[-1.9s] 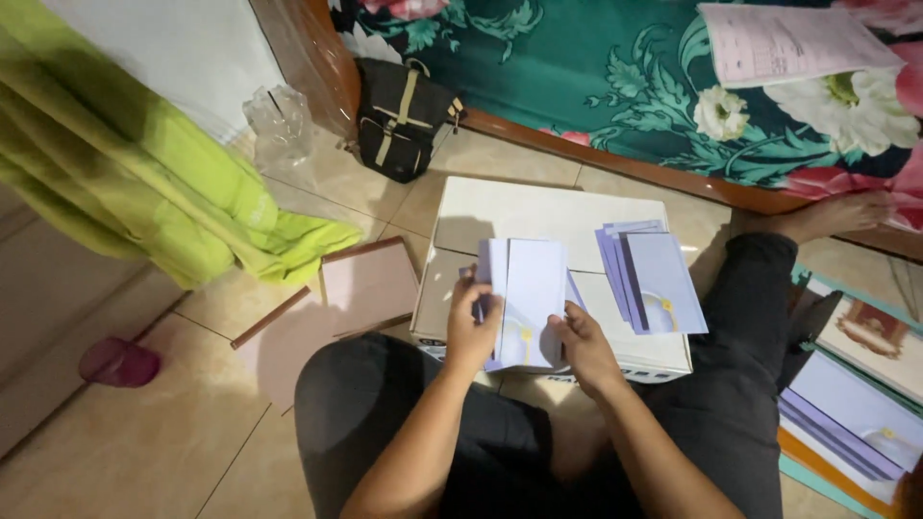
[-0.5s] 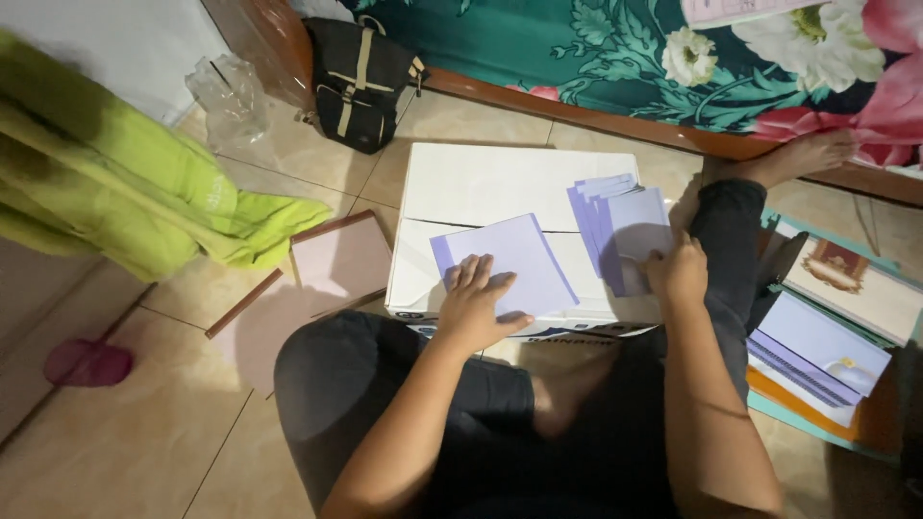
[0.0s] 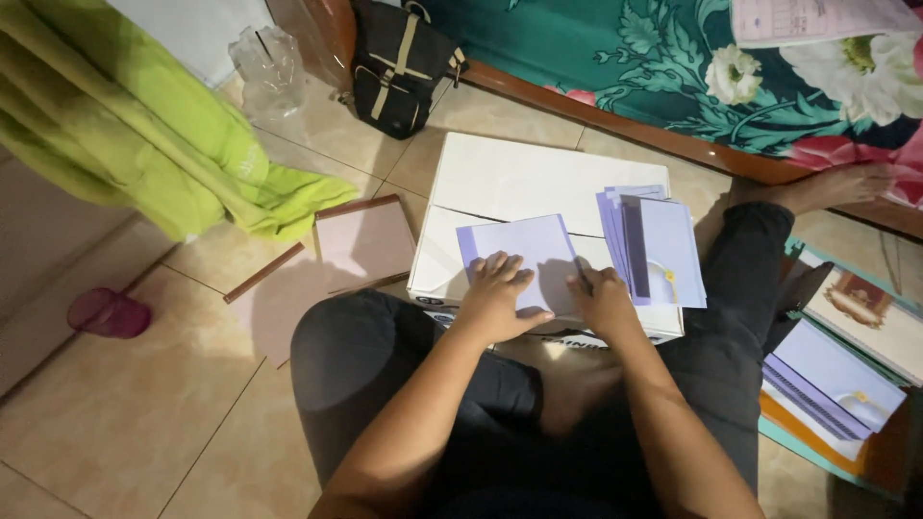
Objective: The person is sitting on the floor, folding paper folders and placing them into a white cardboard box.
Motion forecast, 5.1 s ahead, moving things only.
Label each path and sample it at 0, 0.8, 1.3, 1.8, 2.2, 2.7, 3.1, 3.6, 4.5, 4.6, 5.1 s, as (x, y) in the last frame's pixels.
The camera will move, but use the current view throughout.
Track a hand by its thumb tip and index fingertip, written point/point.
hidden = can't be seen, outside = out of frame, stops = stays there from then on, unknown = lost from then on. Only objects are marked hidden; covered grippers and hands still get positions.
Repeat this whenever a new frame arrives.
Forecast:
lavender paper card: (521, 268) (493, 273) (498, 273) (495, 269) (684, 205) (660, 241) stops
lavender paper card: hidden hidden hidden hidden (557, 262) (557, 262) (524, 263) (518, 268) stops
left hand: (552, 318)/(531, 276) (503, 281)/(499, 253) (500, 280)/(491, 250) (528, 308)/(538, 278) (714, 256)/(740, 218) (587, 276)/(580, 246) (548, 299)/(535, 269) (532, 255)/(527, 264) (539, 257)/(528, 262) stops
right hand: (568, 283)/(582, 277) (524, 288)/(519, 267) (559, 339)/(542, 314) (584, 323)/(573, 310) (796, 304)/(791, 290) (697, 290)/(711, 273) (581, 286)/(584, 280) (535, 298)/(535, 280) (547, 287)/(549, 267) (549, 286)/(551, 264) (547, 294)/(545, 267)

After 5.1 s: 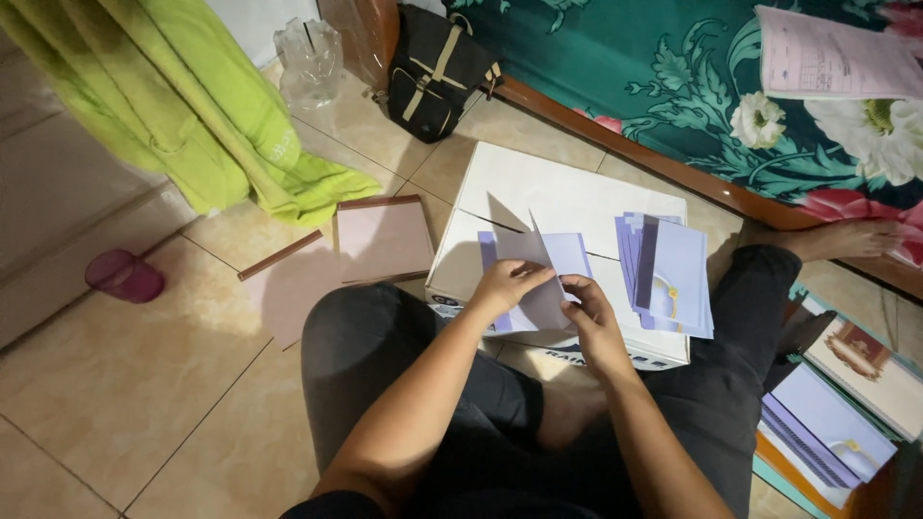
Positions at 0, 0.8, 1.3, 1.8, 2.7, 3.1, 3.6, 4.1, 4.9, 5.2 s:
lavender paper card: (535, 274) (522, 272) (517, 283) (518, 285) (671, 276) (663, 273) stops
lavender paper card: hidden hidden hidden hidden (550, 278) (550, 278) (542, 279) (549, 281) (517, 283) (519, 276)
left hand: (558, 271)/(547, 273) (525, 275)/(509, 246) (512, 284)/(511, 257) (569, 352)/(555, 323) (707, 313)/(695, 273) (567, 340)/(557, 305) (566, 328)/(556, 304) (548, 313)/(552, 301) (519, 285)/(515, 258) (571, 322)/(566, 293)
right hand: (560, 308)/(562, 282) (530, 323)/(532, 307) (532, 270)/(527, 243) (589, 351)/(577, 326) (744, 312)/(750, 301) (608, 309)/(619, 301) (595, 307)/(604, 291) (586, 309)/(611, 285) (536, 287)/(532, 257) (593, 333)/(585, 296)

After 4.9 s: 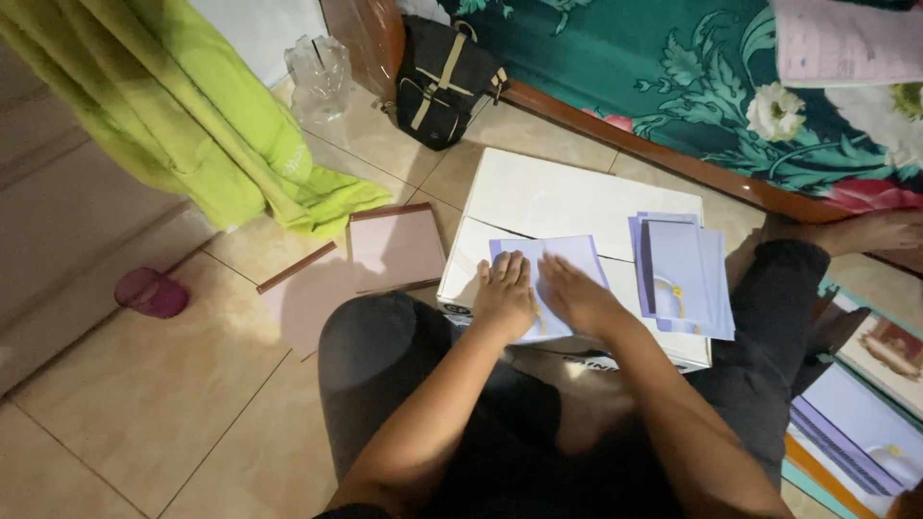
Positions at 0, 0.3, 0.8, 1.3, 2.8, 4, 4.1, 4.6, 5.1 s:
lavender paper card: (528, 290) (530, 282) (531, 280) (703, 275) (687, 280) hidden hidden hidden hidden
lavender paper card: hidden hidden hidden (557, 286) (531, 285) (676, 274) stops
left hand: (529, 292)/(525, 264) (584, 328)/(578, 298) (539, 305)/(553, 264) (717, 352)/(716, 294) (544, 299)/(535, 271) (586, 333)/(567, 299) (586, 329)/(567, 301) (581, 319)/(570, 298) (572, 276)/(565, 283)
right hand: (547, 293)/(542, 262) (607, 337)/(597, 301) (627, 338)/(611, 316) (749, 305)/(741, 303) (565, 318)/(577, 305) (593, 309)/(616, 301) (593, 306)/(613, 296) (607, 309)/(615, 286) (578, 316)/(571, 295)

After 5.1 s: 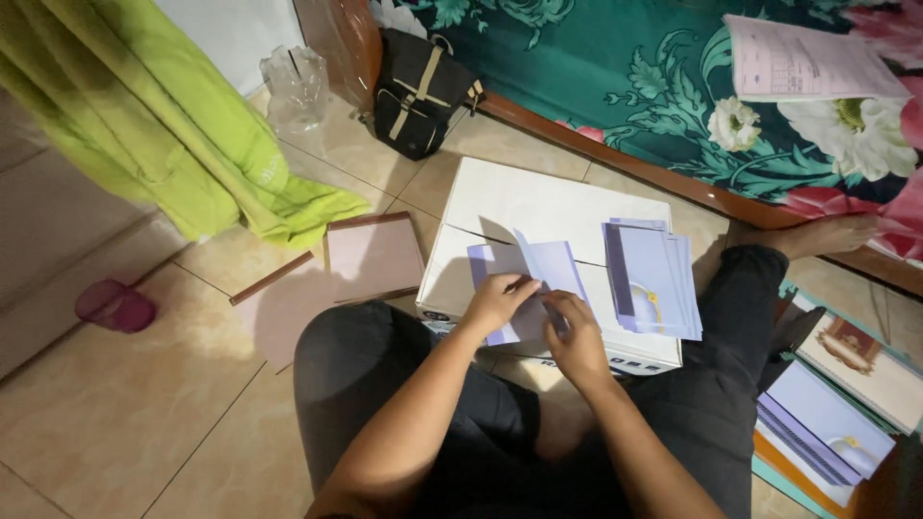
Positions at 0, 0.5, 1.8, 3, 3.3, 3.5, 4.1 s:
lavender paper card: (531, 288) (526, 285) (503, 287) (518, 290) (514, 289) (515, 285) (659, 268)
left hand: (541, 282)/(535, 288) (541, 277)/(532, 283) (524, 298)/(525, 263) (521, 317)/(533, 313) (544, 342)/(554, 325) (530, 331)/(541, 319) (574, 351)/(573, 297)
right hand: (547, 320)/(540, 299) (551, 305)/(553, 295) (538, 331)/(529, 313) (579, 343)/(577, 331) (584, 339)/(574, 327) (584, 334)/(576, 325) (692, 296)/(697, 293)

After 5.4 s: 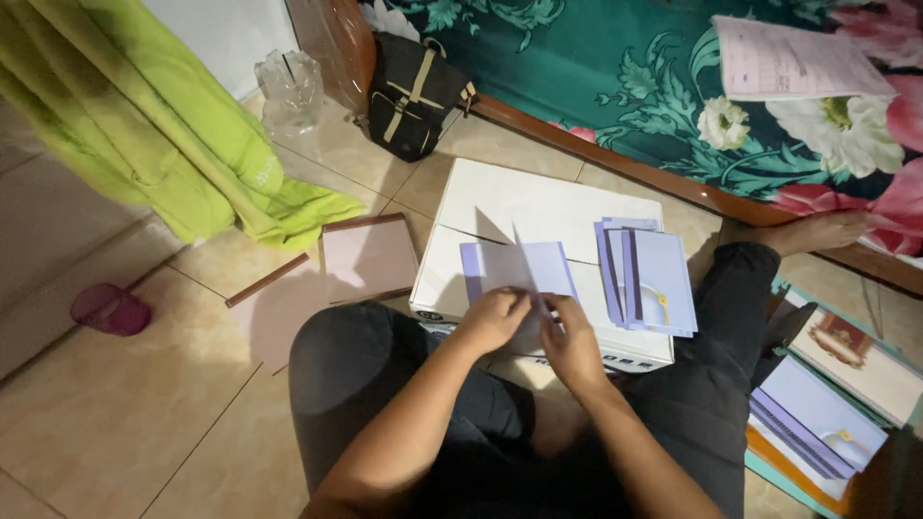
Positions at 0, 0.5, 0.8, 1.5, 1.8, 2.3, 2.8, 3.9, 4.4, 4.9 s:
lavender paper card: (521, 281) (518, 282) (504, 280) (496, 290) (490, 285) (481, 272) (653, 274) (662, 274) stops
left hand: (537, 297)/(523, 320) (522, 278)/(519, 291) (504, 288)/(501, 270) (501, 292)/(493, 266) (540, 336)/(538, 305) (508, 296)/(524, 271) (687, 340)/(685, 292) (546, 333)/(533, 306) (546, 335)/(536, 304) (553, 335)/(536, 303)
right hand: (546, 320)/(543, 296) (529, 331)/(534, 297) (526, 322)/(523, 307) (525, 310)/(518, 281) (575, 352)/(568, 336) (630, 340)/(630, 325) (761, 332)/(758, 317) (572, 317)/(592, 301) (576, 316)/(580, 306) (589, 311)/(592, 299)

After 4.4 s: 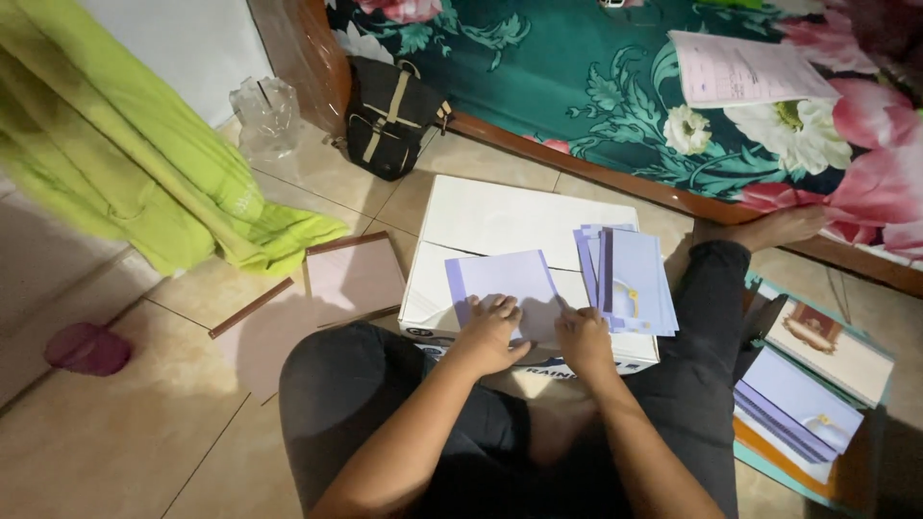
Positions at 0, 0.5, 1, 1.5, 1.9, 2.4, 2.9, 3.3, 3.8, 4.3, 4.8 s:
lavender paper card: (503, 298) (506, 298) (512, 296) (495, 293) (485, 305) (485, 302) (486, 297) (530, 261) (641, 283) stops
left hand: (530, 343)/(518, 313) (537, 343)/(518, 312) (534, 337)/(517, 312) (502, 291)/(490, 266) (494, 310)/(487, 284) (488, 308)/(476, 278) (536, 351)/(526, 335) (553, 298)/(566, 267) (630, 324)/(624, 292) (531, 341)/(521, 311) (529, 340)/(518, 312)
right hand: (558, 323)/(562, 314) (570, 318)/(572, 306) (577, 326)/(569, 308) (515, 340)/(511, 329) (499, 320)/(496, 296) (533, 363)/(515, 322) (571, 344)/(561, 329) (633, 336)/(638, 306) (666, 331)/(670, 307) (556, 313)/(564, 304) (567, 322)/(570, 301)

